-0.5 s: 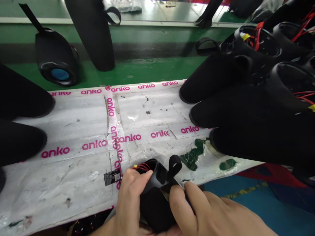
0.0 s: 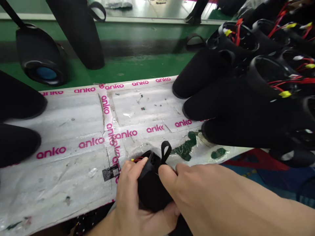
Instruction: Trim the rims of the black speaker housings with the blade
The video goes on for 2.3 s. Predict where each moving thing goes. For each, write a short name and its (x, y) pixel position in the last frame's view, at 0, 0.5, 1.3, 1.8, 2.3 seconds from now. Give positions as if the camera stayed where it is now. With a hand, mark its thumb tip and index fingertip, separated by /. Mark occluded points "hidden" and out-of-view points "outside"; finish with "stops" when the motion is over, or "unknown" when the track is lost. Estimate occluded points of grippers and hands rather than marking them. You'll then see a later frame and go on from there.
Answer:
black speaker housing with strap: (155, 187) (165, 201) (163, 193) (167, 191) (167, 188)
blue-handled utility knife: hidden hidden (185, 188) (186, 184) (186, 181)
left hand: (179, 202)/(145, 163) (170, 203)/(146, 165) (175, 203)/(154, 161) (178, 208)/(165, 160) (180, 224)/(165, 159)

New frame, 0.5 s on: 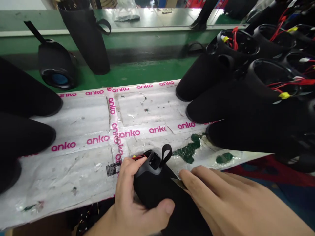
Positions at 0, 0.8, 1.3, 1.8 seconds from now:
black speaker housing with strap: (162, 195) (161, 187) (164, 185) (165, 183)
left hand: (167, 198)/(146, 160) (172, 197)/(153, 157) (174, 201)/(164, 156) (174, 216)/(165, 156)

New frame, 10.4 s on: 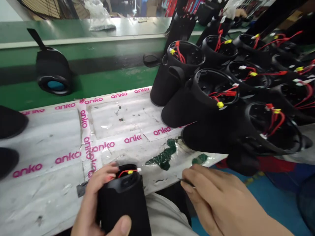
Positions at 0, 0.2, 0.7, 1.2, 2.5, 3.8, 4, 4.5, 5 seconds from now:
black speaker housing with strap: (124, 203) (125, 209) (111, 221) (127, 217) (127, 209) (126, 219) (128, 221) (130, 214) (130, 210)
blue-handled utility knife: (193, 188) (163, 198) (142, 200) (161, 198) (152, 204) (170, 202) (158, 205) (156, 203) hidden
left hand: (124, 207)/(114, 177) (124, 205)/(113, 174) (101, 210)/(111, 178) (124, 232)/(116, 166) (121, 202)/(124, 173) (126, 207)/(117, 179) (129, 209)/(122, 178) (125, 215)/(129, 180) (136, 206)/(129, 179)
right hand: (188, 184)/(179, 188) (167, 185)/(156, 186) (142, 190)/(134, 197) (155, 192)/(145, 193) (142, 199)/(142, 188) (190, 196)/(167, 192) (166, 196)/(151, 203) (165, 206)/(151, 206) (160, 204)/(152, 202)

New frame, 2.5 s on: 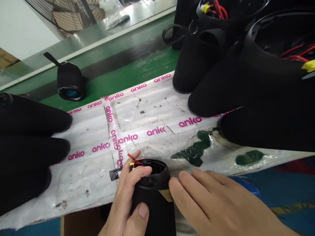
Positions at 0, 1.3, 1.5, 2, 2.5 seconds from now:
black speaker housing with strap: (154, 200) (154, 209) (156, 212) (157, 204) (157, 201)
blue-handled utility knife: (181, 200) (206, 203) (189, 203) (186, 200) hidden
left hand: (147, 192)/(148, 164) (152, 197)/(142, 169) (156, 200)/(146, 169) (153, 204)/(153, 172) (162, 198)/(154, 171)
right hand: (170, 192)/(169, 182) (235, 201)/(200, 190) (199, 195)/(181, 199) (198, 205)/(181, 202) (191, 202)/(181, 198)

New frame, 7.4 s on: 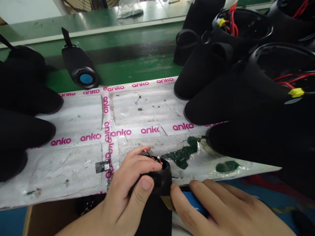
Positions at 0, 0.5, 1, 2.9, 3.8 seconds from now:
black speaker housing with strap: (155, 200) (159, 199) (160, 197) (149, 207) (153, 203)
blue-handled utility knife: hidden hidden (189, 193) hidden (202, 196)
left hand: (149, 178)/(165, 170) (154, 175)/(169, 167) (155, 176)/(169, 163) (158, 203)/(163, 166) (168, 226)/(180, 162)

